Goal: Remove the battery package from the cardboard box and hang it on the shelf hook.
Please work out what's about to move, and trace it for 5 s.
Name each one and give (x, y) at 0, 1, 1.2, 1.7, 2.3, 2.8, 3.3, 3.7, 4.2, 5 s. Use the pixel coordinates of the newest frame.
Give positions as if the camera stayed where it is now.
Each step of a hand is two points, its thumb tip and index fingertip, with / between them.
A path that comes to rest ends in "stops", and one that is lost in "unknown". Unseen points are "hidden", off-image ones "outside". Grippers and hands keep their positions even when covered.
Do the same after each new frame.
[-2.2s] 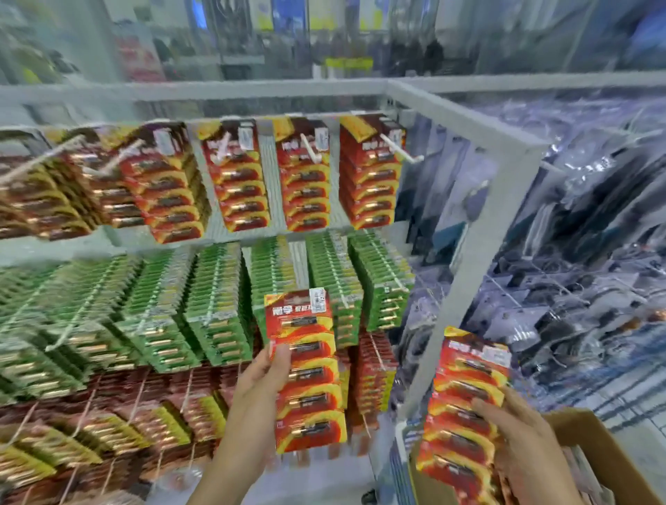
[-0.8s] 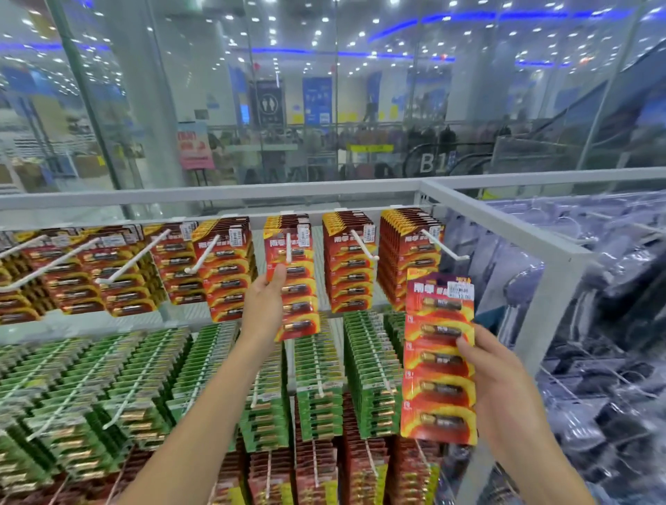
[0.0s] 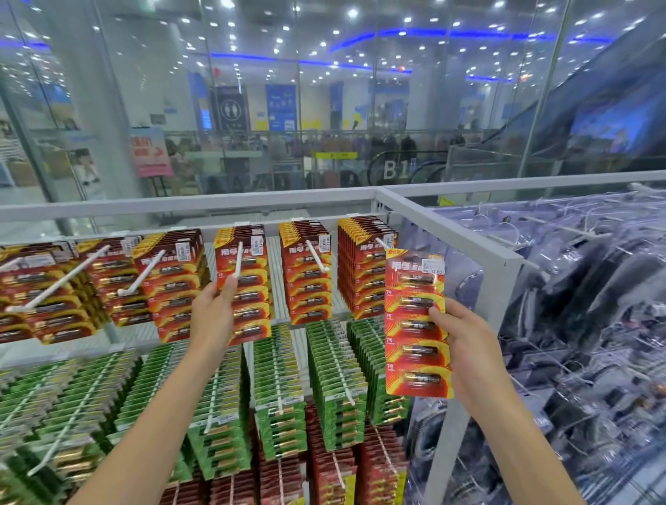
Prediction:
red battery pack: (246, 291) (246, 285) (236, 271) stops
red battery pack: (416, 324) (377, 279) stops
red battery pack: hidden hidden hidden hidden outside outside outside outside outside (252, 442)
red battery pack: hidden hidden hidden outside outside outside outside outside outside (363, 405)
left hand: (233, 274)/(245, 279) (227, 288)/(225, 286) (229, 342)/(235, 335) outside outside outside outside outside outside (254, 434)/(245, 406)
right hand: (430, 309)/(416, 304) (394, 283)/(393, 288) (405, 332)/(405, 322) outside outside outside outside outside outside (371, 399)/(353, 399)

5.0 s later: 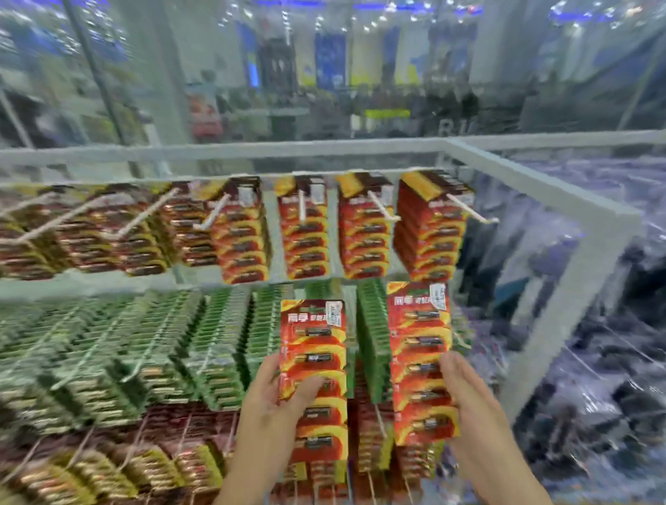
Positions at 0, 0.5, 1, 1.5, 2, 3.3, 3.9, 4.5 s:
red battery pack: (313, 380) (289, 300) (309, 287) (304, 243) (304, 241) hidden hidden hidden
red battery pack: (421, 362) (385, 342) (419, 351) (495, 292) (468, 274) (442, 241) stops
left hand: (316, 373)/(306, 348) (273, 287)/(278, 273) (298, 263)/(300, 254) (303, 226)/(302, 227) (299, 232)/(302, 233) outside outside outside
right hand: (432, 357)/(412, 355) (402, 334)/(387, 321) (439, 342)/(419, 330) (528, 288)/(504, 280) (492, 268)/(474, 266) outside outside outside

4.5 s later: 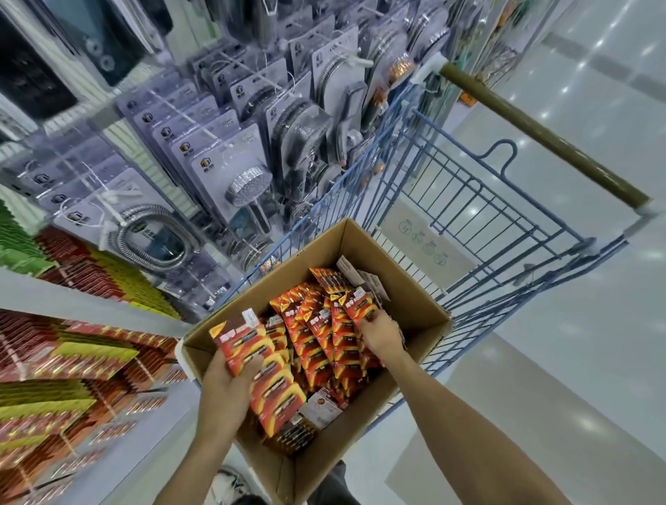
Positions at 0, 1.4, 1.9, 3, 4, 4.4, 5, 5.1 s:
red battery pack: (260, 370) (59, 421) outside hidden outside outside outside outside
red battery pack: (366, 323) (166, 383) outside hidden hidden outside outside outside
left hand: (261, 352)/(254, 345) outside unknown
right hand: (363, 316)/(368, 317) (139, 381)/(121, 380) unknown

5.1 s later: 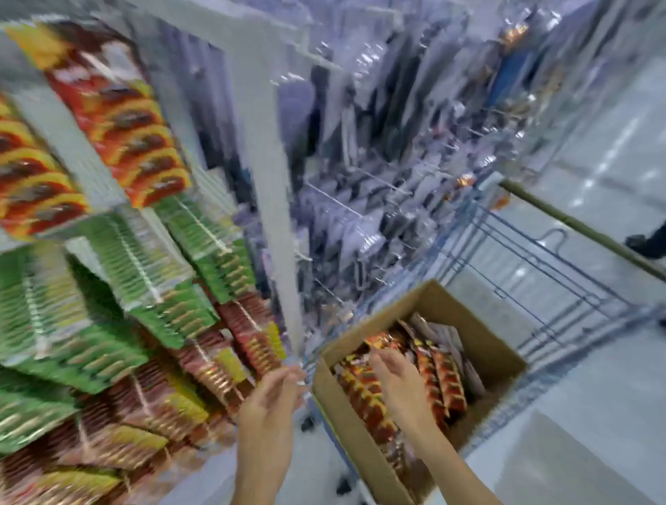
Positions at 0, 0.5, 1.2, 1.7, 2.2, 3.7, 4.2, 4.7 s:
red battery pack: hidden (351, 390) (362, 391) (359, 391) (300, 429) outside outside outside
red battery pack: hidden hidden hidden (394, 374) (374, 376) outside outside outside
left hand: (301, 372)/(311, 370) (367, 382)/(362, 386) (388, 401)/(361, 385) (391, 392)/(364, 382) (336, 431)/(301, 418) outside outside outside
right hand: (377, 358)/(372, 361) (457, 407)/(453, 405) (467, 398)/(463, 394) (422, 385)/(417, 381) (362, 400)/(362, 394) outside outside outside

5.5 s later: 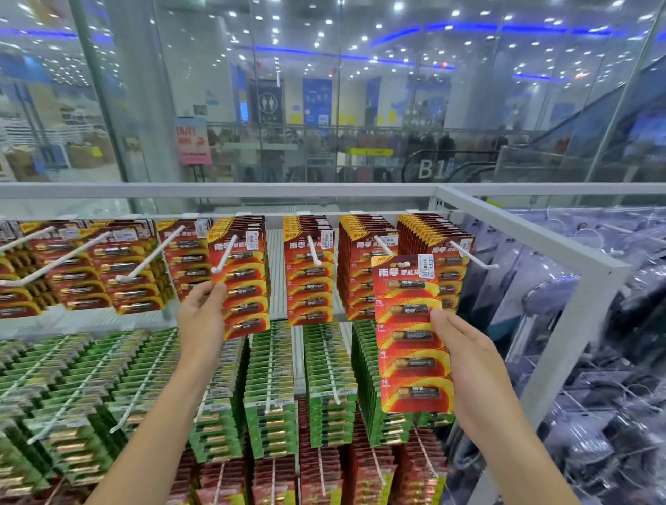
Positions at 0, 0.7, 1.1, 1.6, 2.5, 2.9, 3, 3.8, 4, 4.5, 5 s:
red battery pack: (412, 333) (372, 282) (371, 275) stops
red battery pack: hidden hidden hidden outside outside outside outside outside outside (409, 491) (281, 398)
red battery pack: outside outside outside outside outside outside outside outside outside (486, 504) (390, 399)
left hand: (221, 283)/(231, 280) (214, 312)/(219, 302) (376, 447)/(387, 441) outside outside outside outside outside outside (393, 466)/(374, 425) (256, 367)/(254, 343)
right hand: (432, 308)/(410, 307) (398, 291)/(385, 299) (486, 441)/(473, 440) outside outside outside outside outside outside (497, 469)/(476, 445) (404, 374)/(396, 351)

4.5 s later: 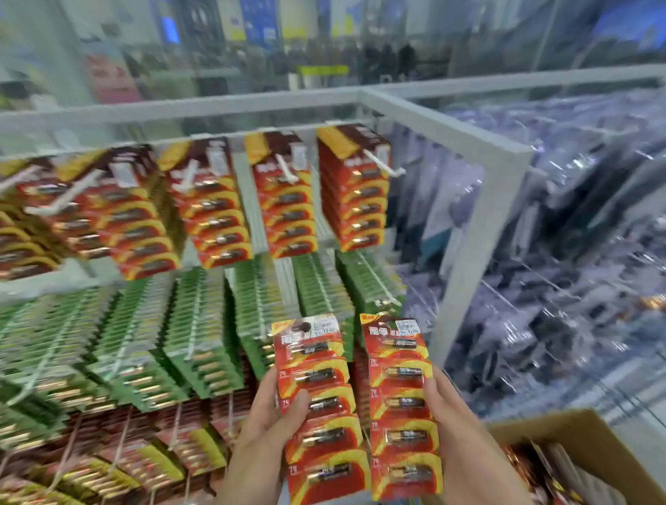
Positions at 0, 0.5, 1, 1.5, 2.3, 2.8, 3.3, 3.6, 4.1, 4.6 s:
red battery pack: (321, 409) (154, 346) (51, 307) (92, 251) (118, 234) (120, 228) hidden hidden hidden hidden
red battery pack: (402, 406) (304, 328) (284, 335) (300, 274) (310, 240) (293, 214) (293, 210) hidden hidden hidden
red battery pack: hidden hidden hidden hidden hidden hidden (472, 503) (472, 503) (472, 503) (469, 490)
left hand: (302, 390)/(292, 354) (112, 319)/(128, 292) outside/(36, 256) (67, 221)/(72, 216) (88, 214)/(101, 208) (88, 238)/(91, 235) (330, 394)/(337, 389) (500, 477)/(507, 476) outside outside
right hand: (404, 376)/(391, 357) (304, 301)/(303, 279) (281, 309)/(285, 280) (307, 253)/(304, 228) (319, 217)/(313, 206) (320, 224)/(316, 225) (485, 446)/(480, 444) outside outside outside

